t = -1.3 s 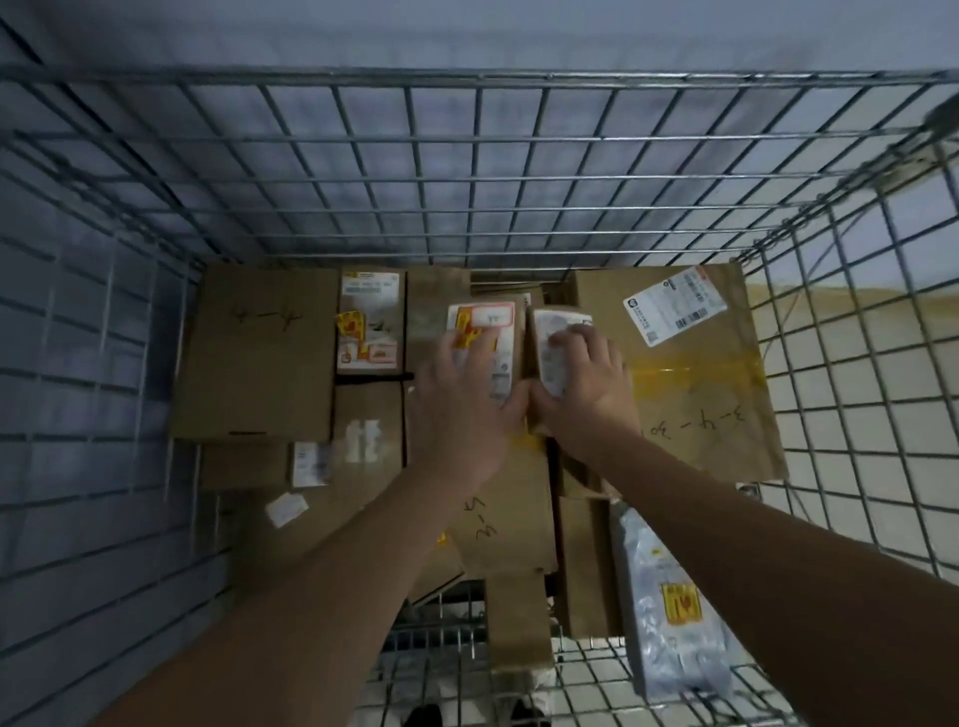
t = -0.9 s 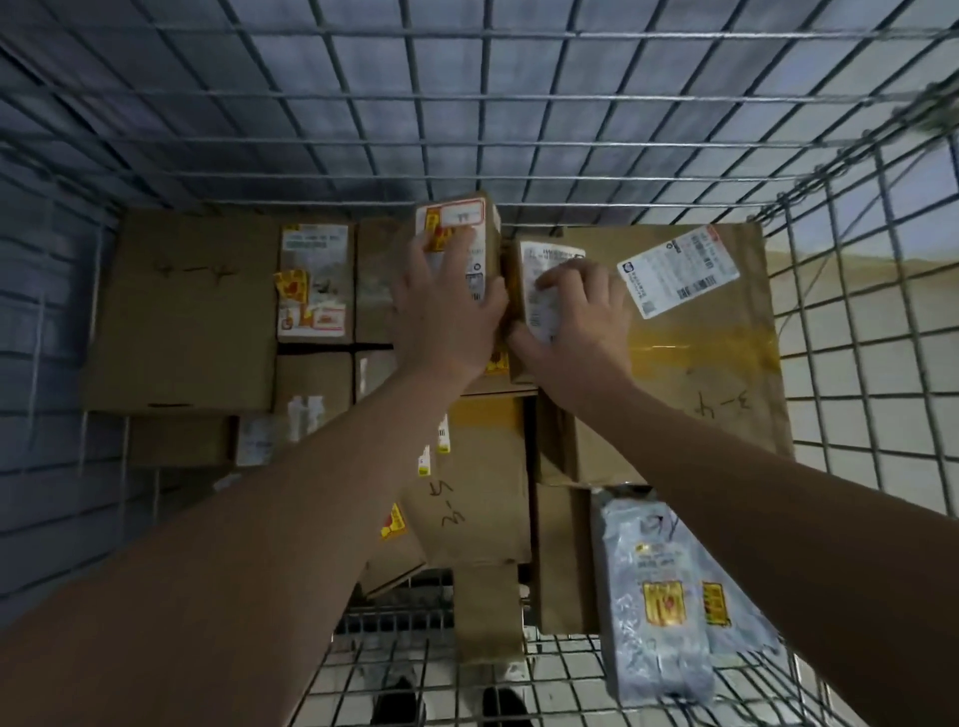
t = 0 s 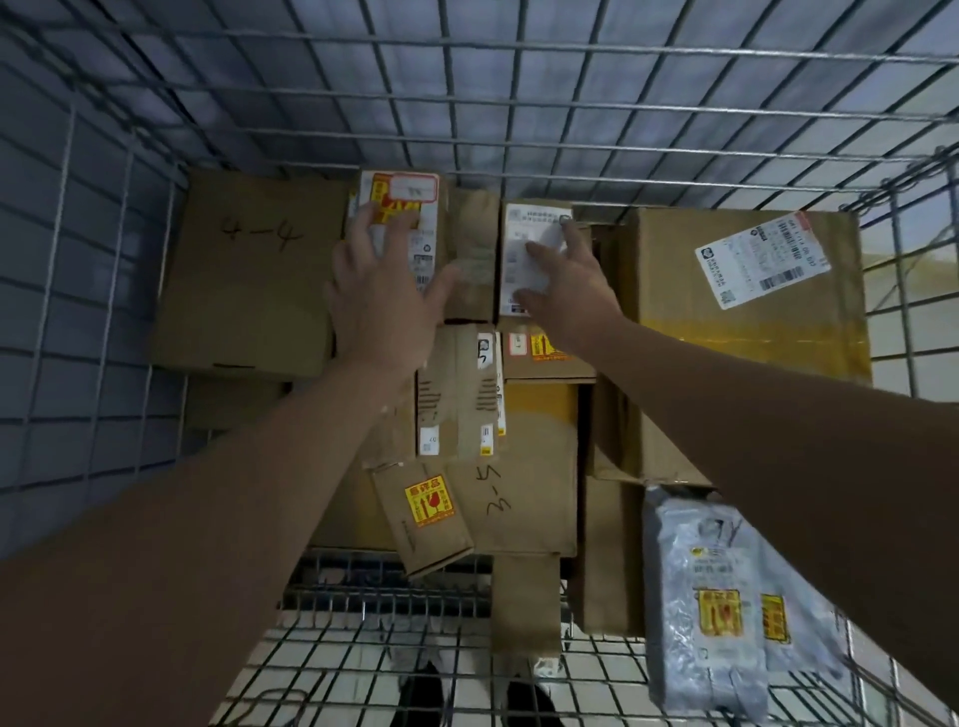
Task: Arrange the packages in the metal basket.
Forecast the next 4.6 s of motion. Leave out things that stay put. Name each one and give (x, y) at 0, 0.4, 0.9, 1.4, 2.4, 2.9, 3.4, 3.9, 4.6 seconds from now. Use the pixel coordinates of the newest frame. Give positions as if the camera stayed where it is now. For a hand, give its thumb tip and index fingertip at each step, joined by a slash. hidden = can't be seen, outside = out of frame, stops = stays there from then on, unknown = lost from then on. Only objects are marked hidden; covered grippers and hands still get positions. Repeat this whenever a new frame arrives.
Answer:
small box with white label and yellow-red sticker: (400, 228) (392, 226) (381, 236) stops
small brown box with yellow fragile sticker: (424, 514) (424, 514) (427, 508) (524, 410) (474, 243) stops
left hand: (455, 262)/(412, 214) (378, 265)/(347, 228) (394, 467)/(378, 393) (391, 400)/(376, 324) (318, 399)/(296, 252) outside unknown
right hand: (522, 291)/(532, 240) (425, 497)/(447, 491) (393, 547)/(456, 471) (486, 478)/(549, 352) (609, 410)/(633, 369) outside unknown

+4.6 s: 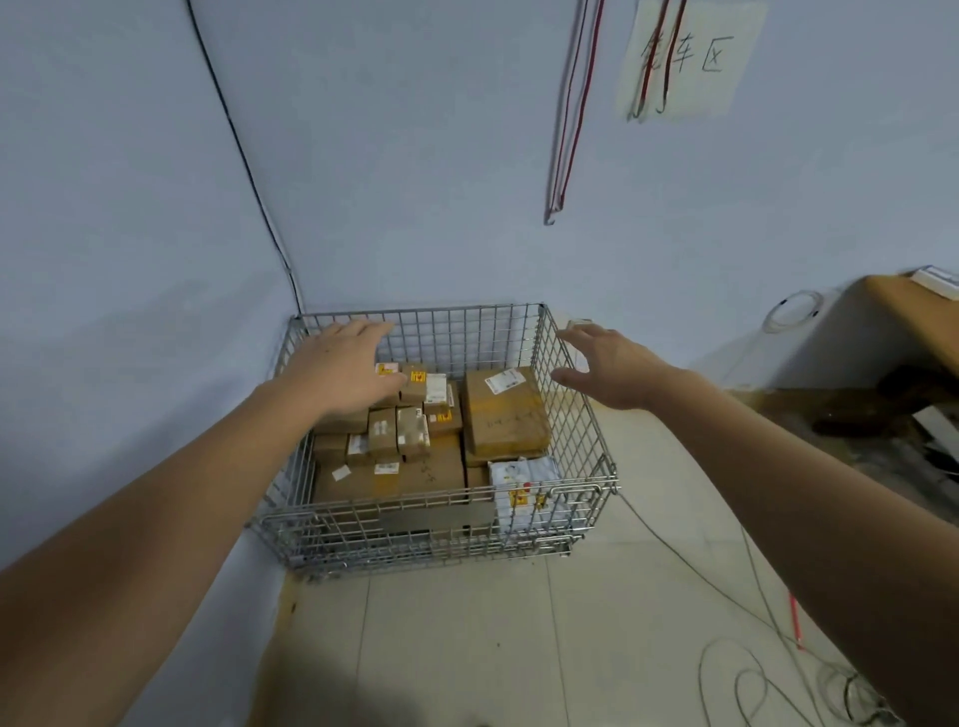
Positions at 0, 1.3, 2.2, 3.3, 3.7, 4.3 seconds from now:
gray plastic mailer with label and fragile sticker: (514, 495) (514, 495) (514, 499) (479, 497) (475, 487) (451, 480)
left hand: (411, 372)/(392, 315) (484, 377)/(468, 354) (505, 500)/(501, 511) (465, 477)/(453, 463) (451, 481)/(445, 483) (430, 470)/(407, 469)
right hand: (551, 369)/(562, 329) (572, 387)/(571, 374) (523, 489)/(530, 487) (503, 483)/(518, 485) (505, 477)/(515, 482) (497, 473)/(500, 475)

